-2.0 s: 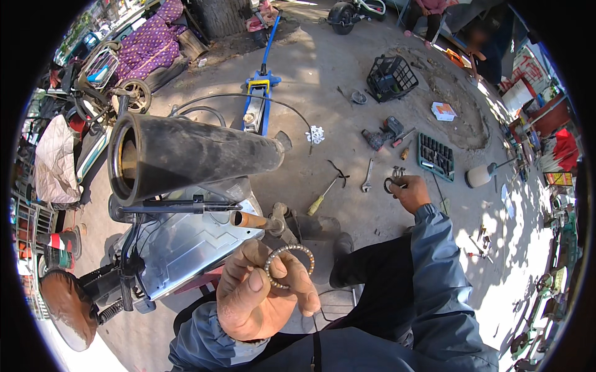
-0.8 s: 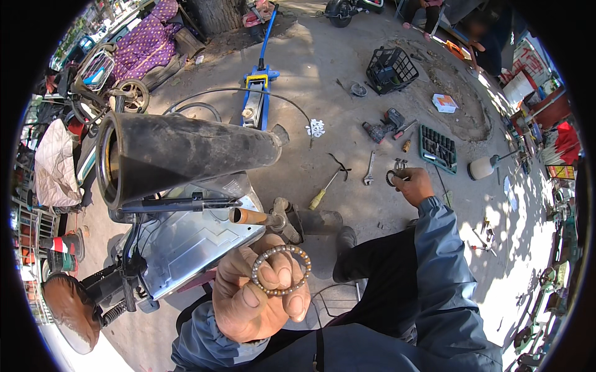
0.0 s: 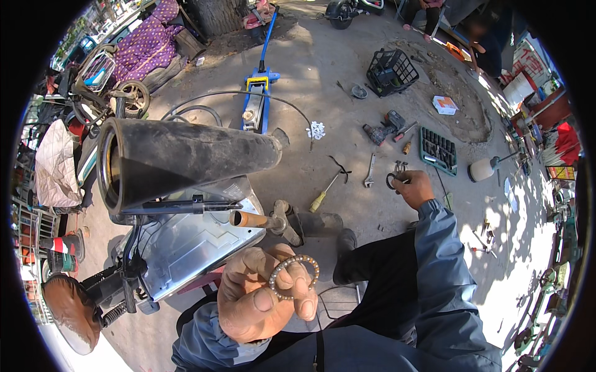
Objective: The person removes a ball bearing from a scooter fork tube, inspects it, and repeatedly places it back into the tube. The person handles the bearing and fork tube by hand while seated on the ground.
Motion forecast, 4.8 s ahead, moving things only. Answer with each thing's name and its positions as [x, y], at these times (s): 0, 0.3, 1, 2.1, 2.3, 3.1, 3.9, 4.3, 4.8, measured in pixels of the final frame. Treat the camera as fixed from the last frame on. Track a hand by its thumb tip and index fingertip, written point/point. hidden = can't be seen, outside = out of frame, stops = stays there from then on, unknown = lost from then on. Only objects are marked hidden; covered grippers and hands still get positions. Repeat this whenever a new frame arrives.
caged ball bearing ring: [294, 277] [295, 274] [294, 275] [288, 256] [289, 255] [284, 255] [283, 258] stops
left hand: [259, 305]/[277, 280] [264, 305]/[281, 281] [259, 301]/[277, 278] [265, 290]/[280, 259] [268, 289]/[283, 261] [287, 288]/[289, 269] [275, 291]/[287, 263] [284, 290]/[291, 271] [276, 290]/[282, 272]

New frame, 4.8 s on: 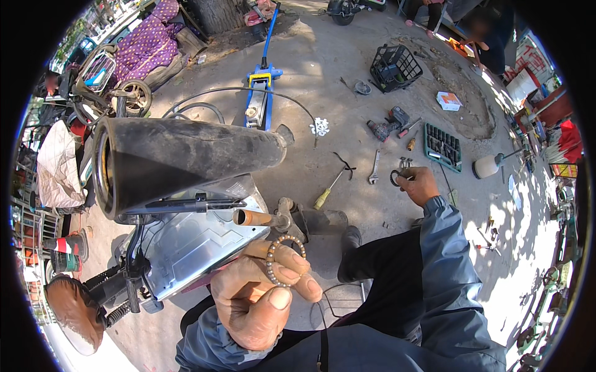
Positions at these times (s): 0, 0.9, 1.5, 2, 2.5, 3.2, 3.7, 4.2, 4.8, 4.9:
caged ball bearing ring: [286, 261] [291, 265] [289, 264] [288, 254] [287, 256] [286, 258] [287, 264] [280, 251] stops
left hand: [282, 292]/[288, 274] [279, 290]/[285, 277] [274, 290]/[284, 276] [277, 282]/[287, 263] [279, 286]/[285, 268] [273, 288]/[281, 272] [268, 290]/[281, 271] [237, 262]/[278, 264] [261, 277]/[279, 256] [265, 278]/[278, 255]

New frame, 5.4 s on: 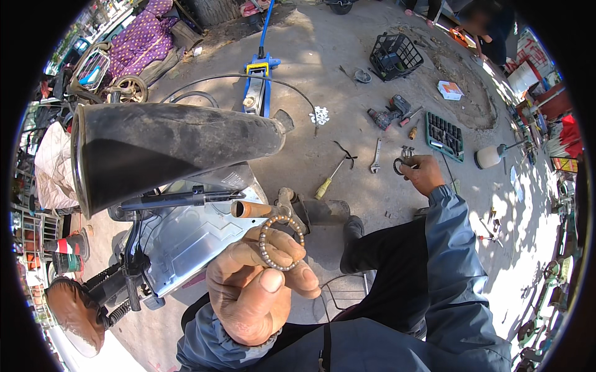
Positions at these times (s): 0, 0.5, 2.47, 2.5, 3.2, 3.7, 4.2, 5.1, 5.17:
caged ball bearing ring: [282, 243] [284, 242] [282, 242] [281, 242] [281, 232] [279, 236] [282, 236] [272, 227] [272, 227]
left hand: [267, 276]/[279, 251] [271, 277]/[281, 253] [284, 277]/[279, 252] [283, 278]/[279, 253] [258, 263]/[275, 243] [277, 273]/[273, 246] [277, 270]/[275, 243] [272, 254]/[267, 228] [272, 254]/[268, 227]

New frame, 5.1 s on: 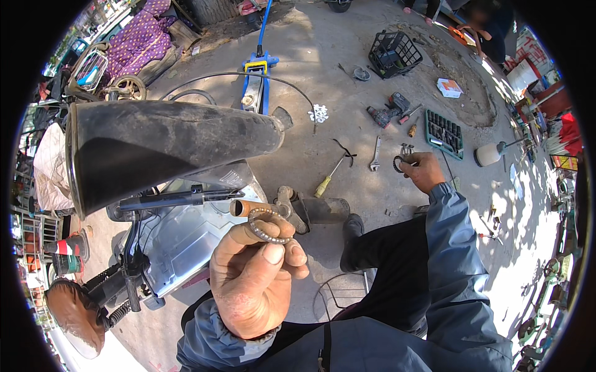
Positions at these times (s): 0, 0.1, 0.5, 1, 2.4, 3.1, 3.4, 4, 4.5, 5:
caged ball bearing ring: [271, 226] [271, 226] [272, 228] [273, 232] [289, 239] [294, 238] [293, 234] [290, 235] [288, 239] [287, 242]
left hand: [271, 254]/[266, 227] [271, 254]/[267, 227] [276, 257]/[267, 227] [282, 265]/[277, 233] [236, 236]/[264, 245] [284, 274]/[295, 239] [292, 270]/[299, 236] [285, 267]/[296, 241] [288, 270]/[292, 252] [285, 277]/[291, 255]

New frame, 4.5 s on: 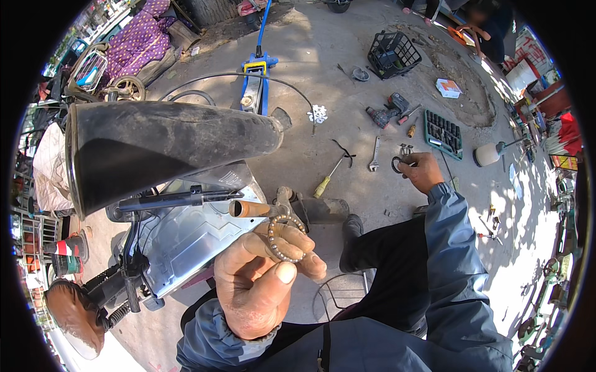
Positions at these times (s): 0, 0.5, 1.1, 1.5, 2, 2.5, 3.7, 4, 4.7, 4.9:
caged ball bearing ring: [288, 239] [286, 242] [286, 241] [285, 239] [285, 240] [290, 245] [297, 251] [297, 250] [292, 231] [291, 222]
left hand: [288, 270]/[291, 252] [284, 277]/[290, 255] [287, 273]/[293, 254] [286, 272]/[288, 252] [288, 271]/[288, 257] [293, 274]/[292, 261] [294, 276]/[292, 259] [295, 274]/[292, 256] [259, 251]/[288, 233] [258, 244]/[286, 225]

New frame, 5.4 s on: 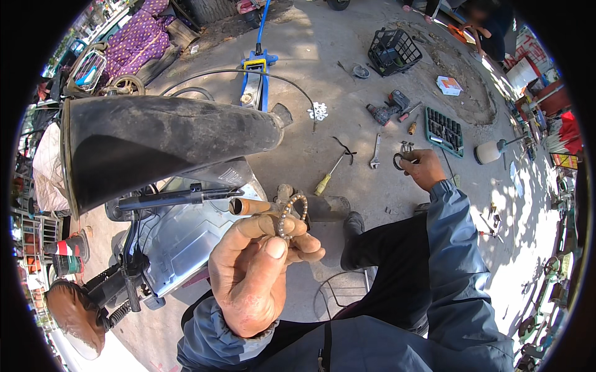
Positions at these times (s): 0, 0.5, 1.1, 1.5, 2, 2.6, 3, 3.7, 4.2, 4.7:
left hand: [272, 245]/[284, 219] [273, 246]/[283, 221] [283, 254]/[285, 235] [281, 257]/[289, 236] [287, 259]/[287, 239] [273, 246]/[293, 222] [274, 247]/[290, 221] [269, 246]/[263, 227] [255, 240]/[269, 235] [272, 237]/[272, 227]

